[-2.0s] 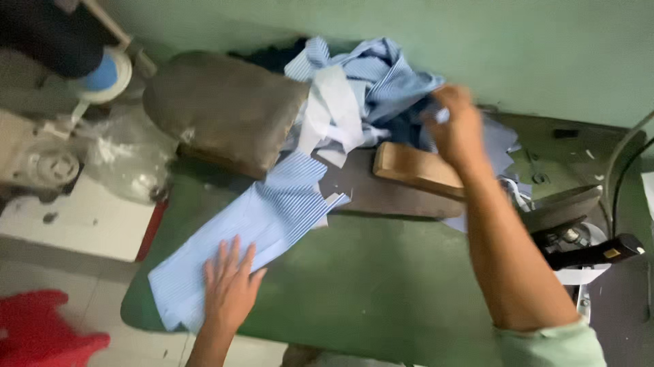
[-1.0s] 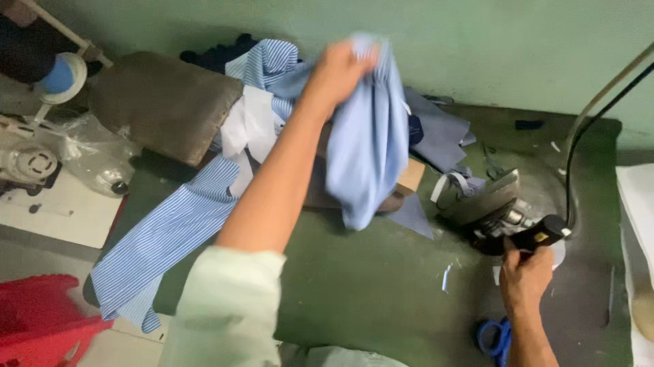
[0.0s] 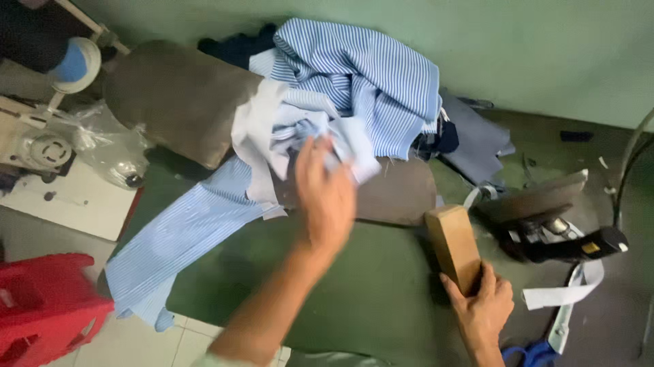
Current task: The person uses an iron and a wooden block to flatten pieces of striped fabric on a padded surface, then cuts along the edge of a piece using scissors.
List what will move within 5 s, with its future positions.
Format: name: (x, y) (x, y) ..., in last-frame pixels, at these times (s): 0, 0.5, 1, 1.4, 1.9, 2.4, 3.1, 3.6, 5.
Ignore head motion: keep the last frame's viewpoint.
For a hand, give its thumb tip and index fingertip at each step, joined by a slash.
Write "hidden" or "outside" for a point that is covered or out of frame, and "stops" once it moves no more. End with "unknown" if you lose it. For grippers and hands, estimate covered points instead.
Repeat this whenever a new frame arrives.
wooden block: (456, 247) (467, 257) (477, 271) stops
blue striped fabric piece: (327, 141) (399, 306) (402, 327) (325, 334) (121, 291) (174, 270) (183, 286) stops
large blue striped cloth: (368, 82) (368, 82) (368, 82) (368, 82) (368, 82) (368, 82) (390, 185) (418, 159) (430, 136)
left hand: (346, 172)/(348, 173) (337, 312)/(335, 314) (261, 299)/(262, 293) (182, 350)/(186, 358) (94, 230)/(103, 228) (266, 247)/(244, 224) (355, 258)/(363, 246) (359, 324)/(357, 308) unknown
right hand: (444, 278)/(481, 260) (483, 297)/(502, 280) (532, 345)/(533, 352) (497, 330)/(493, 335) (287, 252)/(293, 245) (363, 107)/(369, 115) (458, 358)/outside (434, 150)/(443, 155) (494, 362)/(488, 355)

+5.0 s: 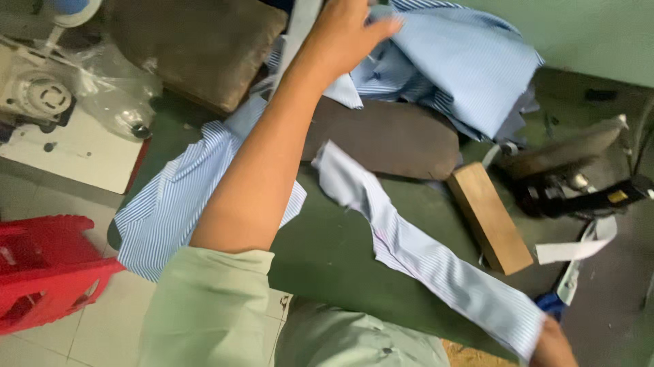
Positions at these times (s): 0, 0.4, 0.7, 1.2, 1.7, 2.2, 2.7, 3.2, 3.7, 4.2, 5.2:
wooden block: (490, 217) (490, 217) (490, 217) (490, 217) (490, 217) (527, 223) stops
blue-handled scissors: (560, 294) (560, 294) (560, 294) (560, 294) (622, 289) (633, 311) stops
long grey padded pressing board: (373, 140) (373, 140) (373, 140) (373, 140) (373, 140) (373, 140) (373, 146) (409, 286) (405, 270) stops
blue striped fabric piece: (424, 260) (409, 245) (412, 244) (360, 229) (353, 225) (328, 225) (241, 231) (332, 244) (265, 313) (325, 273) (366, 304)
white interfacing strip: hidden (313, 84) (313, 84) (313, 84) (313, 84) (313, 84) (313, 84) (313, 84) (343, 182) (400, 146) (400, 146)
right hand: (499, 312)/(493, 306) (469, 315)/(470, 298) (462, 299)/(461, 289) (435, 242)/(442, 232) (601, 291)/(625, 285) (494, 225)/(508, 213) (437, 155)/(442, 160) (495, 326)/(512, 309) (361, 210)/(353, 204) (397, 284)/(392, 274) (476, 310)/(482, 327)

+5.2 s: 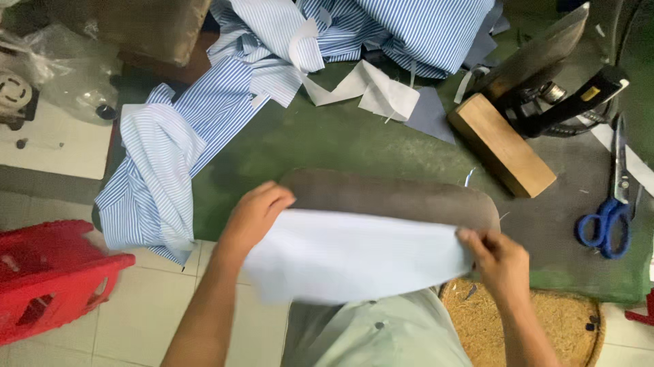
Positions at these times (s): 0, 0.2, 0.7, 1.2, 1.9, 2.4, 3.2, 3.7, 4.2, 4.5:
steam iron with black handle: (550, 82) (550, 82) (550, 82) (550, 82) (550, 82) (556, 68) (431, 222) (343, 208) (316, 199) (347, 203)
blue striped fabric piece: (358, 253) (367, 233) (361, 234) (361, 230) (363, 234) (340, 231) stops
left hand: (287, 201)/(290, 205) (303, 193)/(295, 192) (312, 205)/(305, 201) (299, 200)/(292, 194) (378, 236)/(369, 208) (432, 244)/(416, 216) (347, 222)/(323, 200) (284, 198)/(275, 183) (249, 177)/(252, 170) (291, 182)/(270, 159)
right hand: (460, 237)/(468, 252) (461, 220)/(467, 222) (462, 220)/(465, 219) (455, 218)/(463, 219) (421, 248)/(446, 211) (540, 95)/(551, 90) (419, 245)/(451, 224) (320, 213)/(353, 193) (286, 198)/(322, 182) (321, 207)/(356, 189)

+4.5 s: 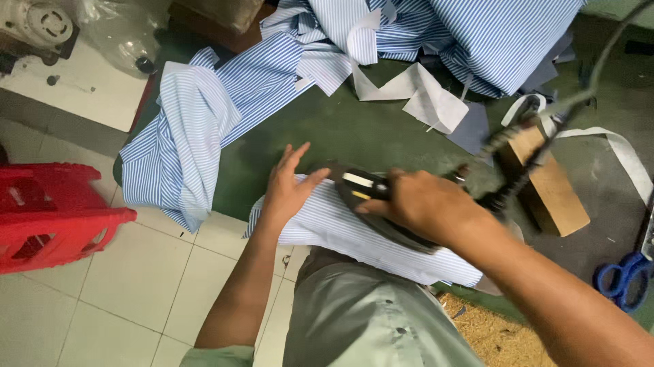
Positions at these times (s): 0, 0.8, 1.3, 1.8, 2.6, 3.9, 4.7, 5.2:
steam iron with black handle: (388, 207) (445, 226) (472, 235) (497, 241) (522, 249) (373, 205) (492, 243) (505, 252)
wooden block: (545, 180) (545, 180) (545, 180) (545, 180) (545, 180) (545, 180) (545, 180) (534, 169)
left hand: (326, 174)/(308, 146) (333, 177)/(309, 149) (331, 177)/(313, 148) (332, 176)/(314, 149) (332, 175)/(314, 150) (328, 169)/(310, 146) (407, 187)/(390, 165) (520, 186)/(569, 177)
right hand: (359, 205)/(394, 194) (422, 217)/(453, 212) (456, 227)/(493, 221) (482, 231)/(518, 229) (517, 231)/(547, 241) (349, 206)/(383, 192) (477, 240)/(505, 231) (490, 248)/(523, 232)

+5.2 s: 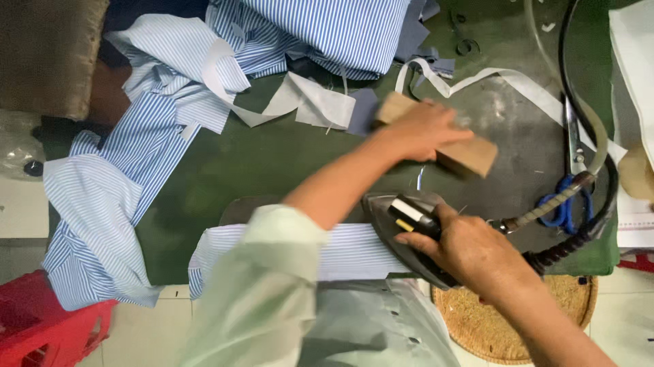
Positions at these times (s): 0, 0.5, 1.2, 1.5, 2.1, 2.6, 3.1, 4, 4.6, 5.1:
steam iron with black handle: (419, 236) (431, 244) (462, 99) (466, 107) stops
wooden block: (436, 135) (236, 233) (405, 216) (254, 169) (218, 155) stops
blue striped fabric piece: (332, 252) (332, 252) (332, 252) (332, 252) (308, 247) (386, 231) (359, 244) (365, 242) (376, 244) (305, 224)
left hand: (432, 154)/(470, 131) (246, 256)/(247, 228) (402, 223)/(433, 206) (281, 180)/(281, 147) (200, 234)/(206, 221) (301, 216)/(298, 205) (302, 243)/(297, 237) (318, 268)/(325, 266) (304, 258)/(297, 257) (158, 212)/(168, 207)
right hand: (400, 240)/(433, 208) (418, 236)/(453, 231) (464, 121)/(483, 112) (471, 126)/(488, 120) (372, 233)/(382, 215) (502, 227)/(513, 229) (388, 216)/(384, 211) (476, 254)/(486, 260) (518, 253)/(517, 253) (461, 176)/(460, 178)

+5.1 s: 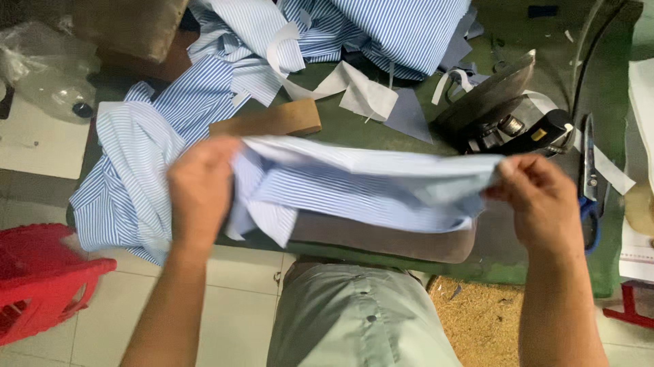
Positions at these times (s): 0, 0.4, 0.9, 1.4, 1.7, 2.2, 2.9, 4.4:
steam iron with black handle: (503, 117) (503, 117) (503, 117) (503, 117) (503, 117) (503, 117) (515, 131) (393, 212)
blue striped fabric piece: (358, 187) (336, 172) (333, 197) (325, 207) (320, 202) stops
left hand: (229, 150)/(239, 147) (193, 211)/(193, 208) (255, 230)/(257, 237) (240, 249)/(243, 250) (237, 240)/(206, 241) (314, 227)/(299, 177) (424, 244)/(427, 199) (316, 226)/(291, 174)
right hand: (504, 167)/(501, 170) (496, 208)/(516, 188) (433, 261)/(447, 238) (425, 276)/(433, 266) (427, 274)/(436, 271) (382, 248)/(401, 193) (513, 149)/(526, 146) (366, 242)/(385, 215)

